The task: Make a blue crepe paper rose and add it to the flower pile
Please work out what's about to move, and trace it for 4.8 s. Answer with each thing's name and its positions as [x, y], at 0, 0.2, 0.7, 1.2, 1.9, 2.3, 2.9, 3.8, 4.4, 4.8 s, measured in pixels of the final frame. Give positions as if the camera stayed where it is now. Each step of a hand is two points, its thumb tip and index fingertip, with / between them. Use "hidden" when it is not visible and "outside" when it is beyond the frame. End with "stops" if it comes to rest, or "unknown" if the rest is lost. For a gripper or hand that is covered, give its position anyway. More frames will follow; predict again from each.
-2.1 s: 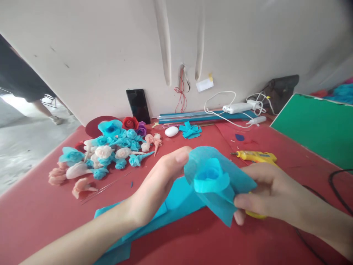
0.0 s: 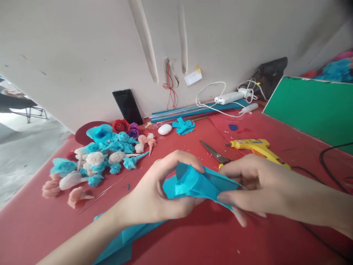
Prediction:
blue crepe paper rose: [200, 185] [201, 188] [203, 196] [208, 194] [209, 191] [209, 191] [214, 196] [213, 201] stops
left hand: [199, 200]/[203, 177] [197, 200]/[208, 181] [190, 195]/[211, 196] [204, 206]/[214, 200] [204, 201]/[212, 200] [207, 207]/[209, 207] [211, 205]/[213, 216] [208, 208]/[213, 228] [213, 209]/[215, 228] [209, 214]/[213, 226]
right hand: [216, 204]/[226, 214] [216, 203]/[232, 217] [214, 207]/[229, 218] [216, 213]/[223, 215] [216, 210]/[235, 220] [220, 207]/[227, 223] [225, 230]/[239, 243] [225, 226]/[238, 234] [225, 237]/[212, 210] [226, 231]/[214, 206]

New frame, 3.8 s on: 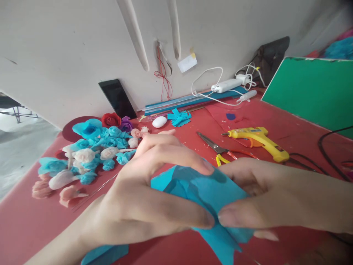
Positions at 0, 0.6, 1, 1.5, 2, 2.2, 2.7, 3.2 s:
blue crepe paper rose: [206, 197] [206, 196] [205, 195] [208, 195] [203, 194] [200, 191] [199, 192] [203, 195]
left hand: [198, 209]/[206, 228] [205, 209]/[209, 227] [201, 213]/[206, 225] [208, 212]/[210, 222] [199, 200]/[203, 215] [197, 195]/[207, 218] [192, 200]/[206, 210] [205, 203]/[204, 218]
right hand: [220, 225]/[235, 232] [220, 235]/[206, 205] [221, 229]/[207, 203] [220, 226]/[201, 191] [215, 212]/[209, 197] [213, 190]/[210, 182] [211, 177]/[206, 176] [210, 183]/[211, 187]

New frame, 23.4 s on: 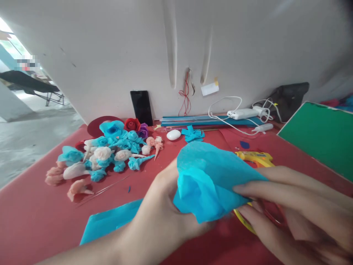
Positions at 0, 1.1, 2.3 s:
blue crepe paper rose: [212, 180] [212, 189] [208, 180]
left hand: [228, 207]/[231, 174] [239, 218]/[236, 231] [220, 206]/[228, 216]
right hand: [243, 200]/[234, 189] [245, 204]/[233, 203] [249, 207]/[234, 204]

